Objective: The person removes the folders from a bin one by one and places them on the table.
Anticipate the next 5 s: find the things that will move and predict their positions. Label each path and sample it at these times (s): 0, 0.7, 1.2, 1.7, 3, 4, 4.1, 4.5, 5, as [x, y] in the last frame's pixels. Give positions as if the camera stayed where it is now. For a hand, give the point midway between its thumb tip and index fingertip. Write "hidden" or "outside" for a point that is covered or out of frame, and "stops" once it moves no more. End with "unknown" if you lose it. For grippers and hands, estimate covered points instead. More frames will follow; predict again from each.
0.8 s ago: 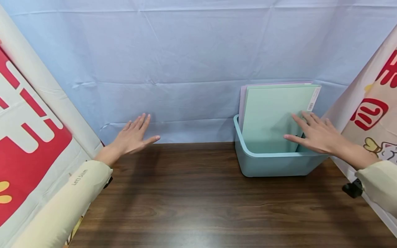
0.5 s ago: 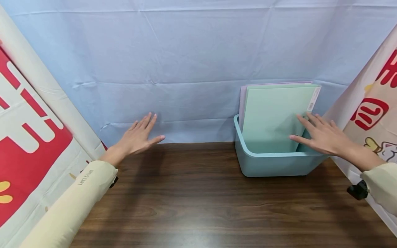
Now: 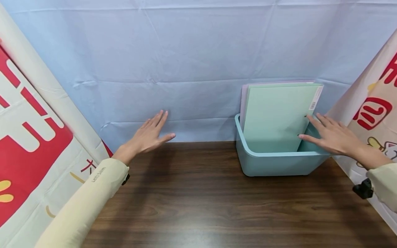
left hand: [175, 124] [191, 124] [203, 124] unknown
right hand: [310, 126] [314, 129] stops

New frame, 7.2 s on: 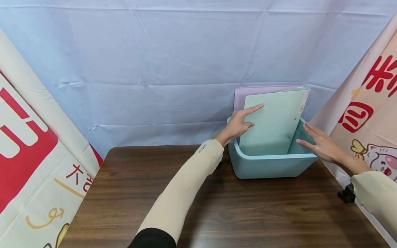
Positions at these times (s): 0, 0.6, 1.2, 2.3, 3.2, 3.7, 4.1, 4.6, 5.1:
mint green folder: [272, 124] [274, 121] [272, 117] [271, 105] [262, 94] [254, 85] [250, 83] [244, 83] [235, 86]
left hand: [263, 115] [265, 112] [262, 109] [256, 101] [241, 92] [230, 88] [223, 87] [214, 86] [204, 90]

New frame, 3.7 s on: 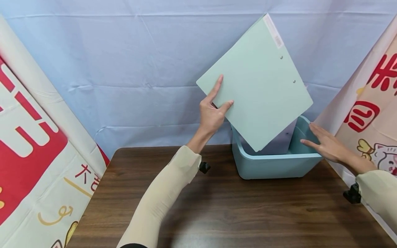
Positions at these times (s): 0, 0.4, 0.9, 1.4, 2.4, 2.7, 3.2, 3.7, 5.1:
mint green folder: [256, 85] [252, 84] [246, 83] [237, 87] [208, 112] [196, 120] [180, 131] [168, 141] [150, 163]
left hand: [232, 89] [225, 88] [217, 87] [207, 91] [178, 110] [168, 116] [152, 121] [145, 124] [138, 136]

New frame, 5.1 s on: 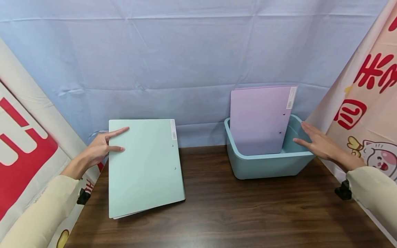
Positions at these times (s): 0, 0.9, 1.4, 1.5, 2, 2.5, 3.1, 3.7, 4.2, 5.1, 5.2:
mint green folder: [145, 166] [133, 171] [127, 177] [127, 177] [124, 178] [122, 178] [124, 180] [128, 186] stops
left hand: [132, 139] [125, 147] [122, 150] [121, 152] [119, 153] [117, 155] [115, 158] [116, 156] [117, 152] [123, 147] [123, 147]

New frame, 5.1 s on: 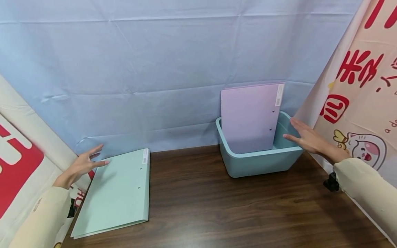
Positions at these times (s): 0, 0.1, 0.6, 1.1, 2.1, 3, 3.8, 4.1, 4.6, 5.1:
left hand: [111, 153] [111, 152] [118, 149] [126, 146] [145, 142] [160, 140] [174, 136] [179, 135] [189, 131] [199, 128]

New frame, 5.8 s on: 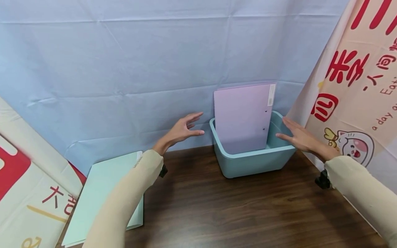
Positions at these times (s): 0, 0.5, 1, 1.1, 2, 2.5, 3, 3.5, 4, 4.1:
left hand: [208, 123] [216, 117] [222, 112] [224, 111] [233, 107] [238, 110] stops

